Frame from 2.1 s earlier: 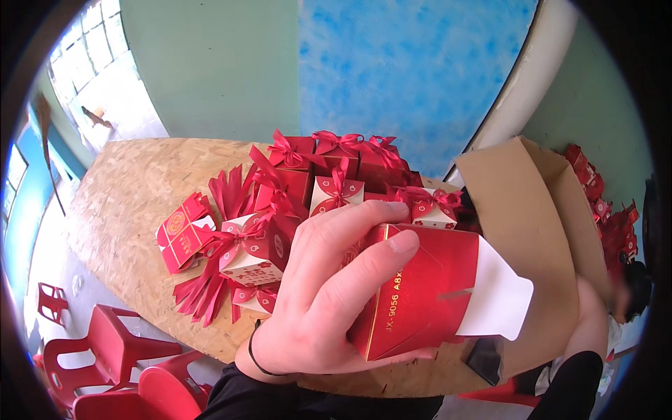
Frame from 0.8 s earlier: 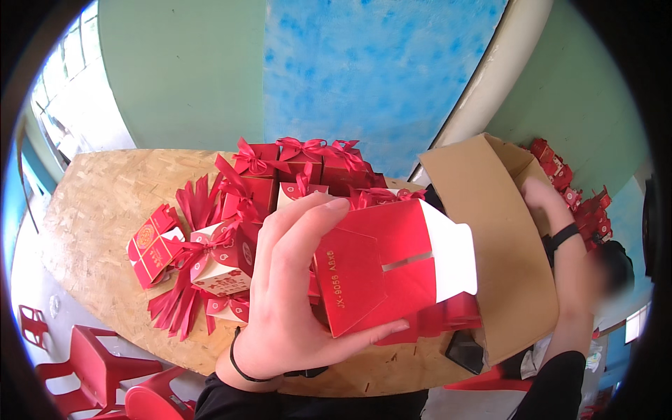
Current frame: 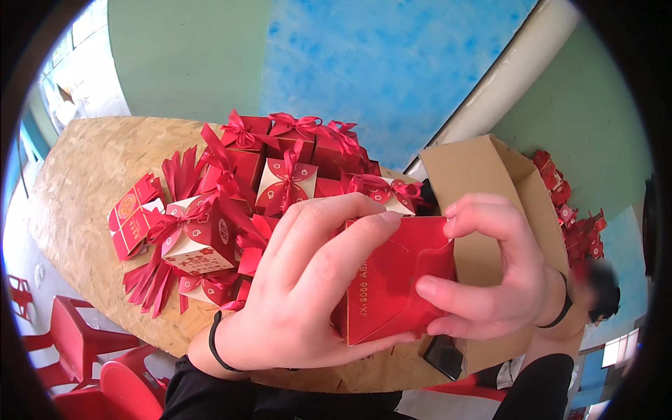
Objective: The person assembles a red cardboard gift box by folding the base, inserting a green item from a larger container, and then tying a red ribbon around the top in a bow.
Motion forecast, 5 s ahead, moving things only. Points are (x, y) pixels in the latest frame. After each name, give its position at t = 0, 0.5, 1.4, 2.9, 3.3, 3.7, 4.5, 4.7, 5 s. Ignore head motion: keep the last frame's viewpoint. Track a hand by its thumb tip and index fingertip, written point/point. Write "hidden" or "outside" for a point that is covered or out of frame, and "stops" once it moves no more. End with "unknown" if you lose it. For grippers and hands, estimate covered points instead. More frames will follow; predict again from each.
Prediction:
red cardboard gift box: (397, 279) (397, 280) (390, 281) (411, 312) (433, 253) (387, 280) (372, 297) (386, 298) (405, 293)
left hand: (405, 332)/(392, 210) (402, 341)/(393, 232) (402, 338)/(398, 247) (378, 381)/(320, 211) (394, 319)/(394, 206) (374, 272)/(344, 184) (354, 261)/(338, 194) (367, 289)/(352, 208) (378, 296)/(369, 211)
right hand: (431, 330)/(431, 288) (431, 327)/(429, 282) (431, 320)/(426, 281) (419, 341)/(423, 310) (447, 177)/(402, 206) (424, 189)/(376, 237) (540, 225)/(540, 220) (499, 250)/(502, 244) (503, 267)/(506, 261)

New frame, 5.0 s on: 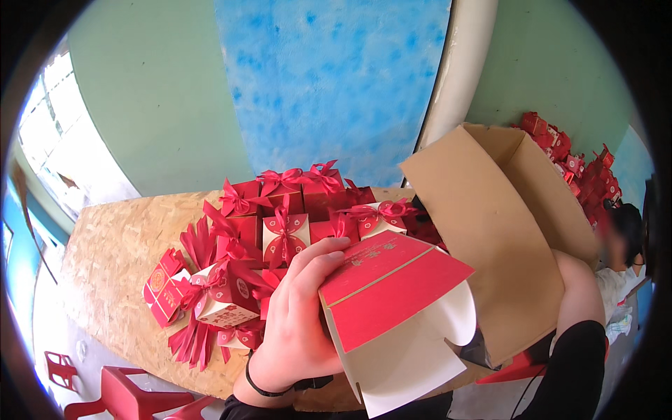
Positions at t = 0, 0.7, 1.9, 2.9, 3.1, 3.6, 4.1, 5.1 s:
red cardboard gift box: (391, 310) (402, 310) (405, 305) (395, 310) (370, 315) (376, 311) (382, 308) (394, 285)
clear-wrapped green candy packet: hidden hidden hidden hidden hidden hidden (524, 136) (403, 304)
left hand: (373, 316)/(335, 252) (381, 317)/(344, 251) (382, 317)/(348, 249) (375, 317)/(341, 251) (355, 303)/(322, 251) unknown
right hand: (525, 243)/(527, 236) (530, 253)/(532, 245) (529, 249)/(532, 241) (525, 249)/(528, 240) (516, 246)/(519, 236) (492, 226)/(494, 215) (510, 130)/(510, 117) (425, 315)/(431, 295)

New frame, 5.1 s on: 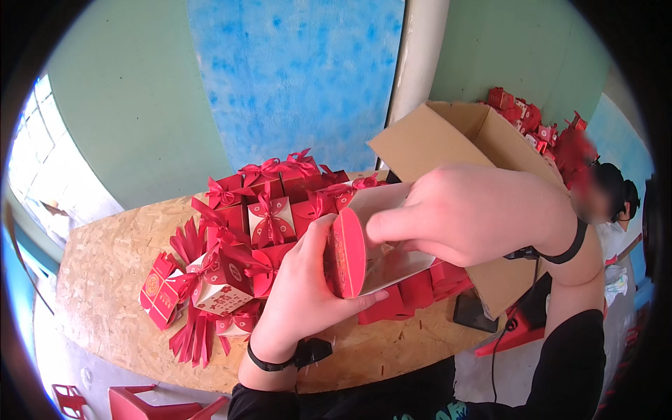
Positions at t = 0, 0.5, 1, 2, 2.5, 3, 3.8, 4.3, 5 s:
red cardboard gift box: (373, 244) (374, 251) (370, 242) (368, 239) (342, 241) (305, 309) (316, 360) (315, 358) (349, 354)
clear-wrapped green candy packet: (380, 252) (388, 265) (386, 262) (370, 263) (348, 264) (323, 332) (329, 374) (327, 371) (353, 368)
left hand: (372, 286)/(341, 215) (375, 293)/(340, 216) (375, 291)/(337, 213) (362, 286)/(328, 209) (350, 291)/(297, 219) (321, 356)/(262, 294) (333, 391)/(287, 347) (332, 388)/(291, 346) (354, 384)/(323, 340)
right hand: (403, 260)/(404, 241) (400, 266)/(394, 250) (407, 243)/(375, 237) (424, 221)/(409, 178) (499, 325)/(494, 290) (372, 383)/(359, 344) (372, 390)/(356, 351) (378, 370)/(370, 335) (407, 344)/(411, 337)

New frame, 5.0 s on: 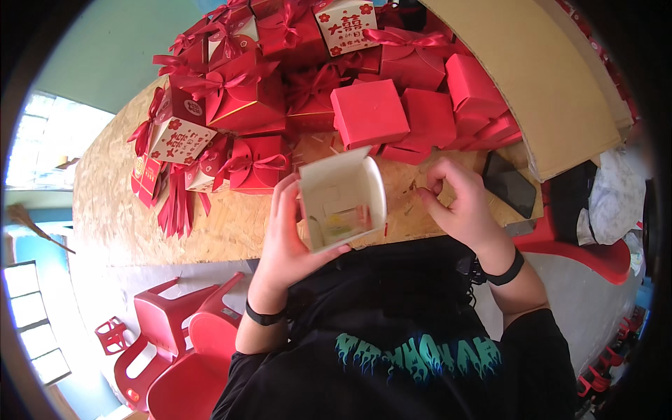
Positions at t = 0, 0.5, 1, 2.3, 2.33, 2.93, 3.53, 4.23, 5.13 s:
clear-wrapped green candy packet: (345, 222) (355, 205) (348, 203) hidden hidden hidden hidden hidden hidden
left hand: (346, 245)/(306, 182) (364, 240)/(314, 170) (341, 216)/(316, 180) (331, 210)/(332, 170) (331, 210)/(331, 169) (311, 210)/(303, 169) (311, 192)/(311, 168) (332, 208)/(334, 198) (333, 214)/(331, 194)
right hand: (419, 198)/(424, 186) (412, 181)/(410, 169) (392, 203)/(371, 184) (358, 210)/(355, 185) (358, 210)/(355, 185) (356, 197)/(352, 171) (353, 184)/(347, 164) (353, 202)/(349, 170) (348, 205)/(347, 178)

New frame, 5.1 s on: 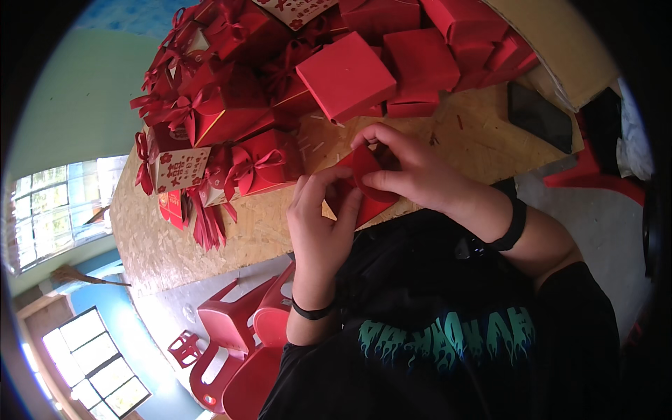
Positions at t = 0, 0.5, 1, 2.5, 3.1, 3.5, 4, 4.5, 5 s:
red cardboard gift box: (361, 187) (364, 187) (359, 187) (363, 188) (363, 189) (360, 190) (363, 194) (365, 195) (367, 206)
left hand: (352, 193)/(343, 174) (354, 192)/(350, 172) (355, 194)/(339, 167) (354, 195)/(337, 160) (357, 199)/(345, 178) (347, 192)/(329, 169) (336, 187)/(330, 172) (350, 195)/(339, 170) (323, 181)/(310, 168)
right hand: (363, 180)/(356, 152) (366, 183)/(353, 150) (364, 180)/(353, 144) (379, 212)/(354, 152) (377, 212)/(353, 150) (377, 213)/(354, 151) (383, 212)/(354, 156) (385, 208)/(357, 157) (386, 219)/(354, 170)

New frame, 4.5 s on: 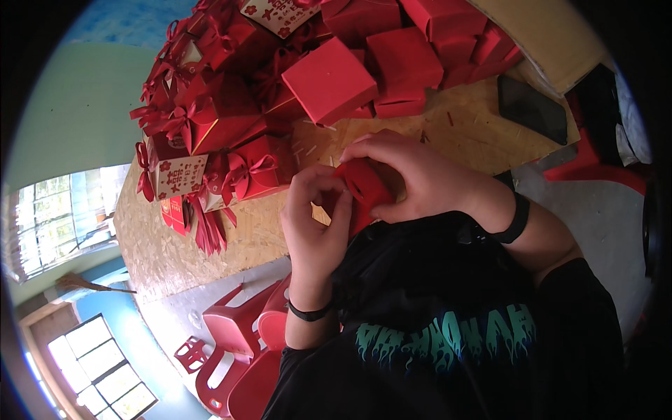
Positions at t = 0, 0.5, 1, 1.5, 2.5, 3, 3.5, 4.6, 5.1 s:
red cardboard gift box: (357, 195) (360, 207) (353, 184) (356, 183) (343, 180) (344, 180) (344, 182) (340, 186) (340, 185)
left hand: (343, 196)/(330, 172) (316, 183)/(303, 171) (267, 203)/(263, 198) (262, 210)/(261, 204) (356, 202)/(347, 177) (344, 196)/(350, 175) (345, 194)/(351, 173) (335, 200)/(328, 179) (335, 202)/(326, 182)
right hand: (378, 208)/(348, 158) (379, 219)/(345, 171) (377, 189)/(345, 137) (374, 172)/(366, 157) (372, 193)/(360, 145) (363, 186)/(356, 150) (360, 184)/(353, 147) (360, 194)/(350, 150) (359, 197)/(350, 152)

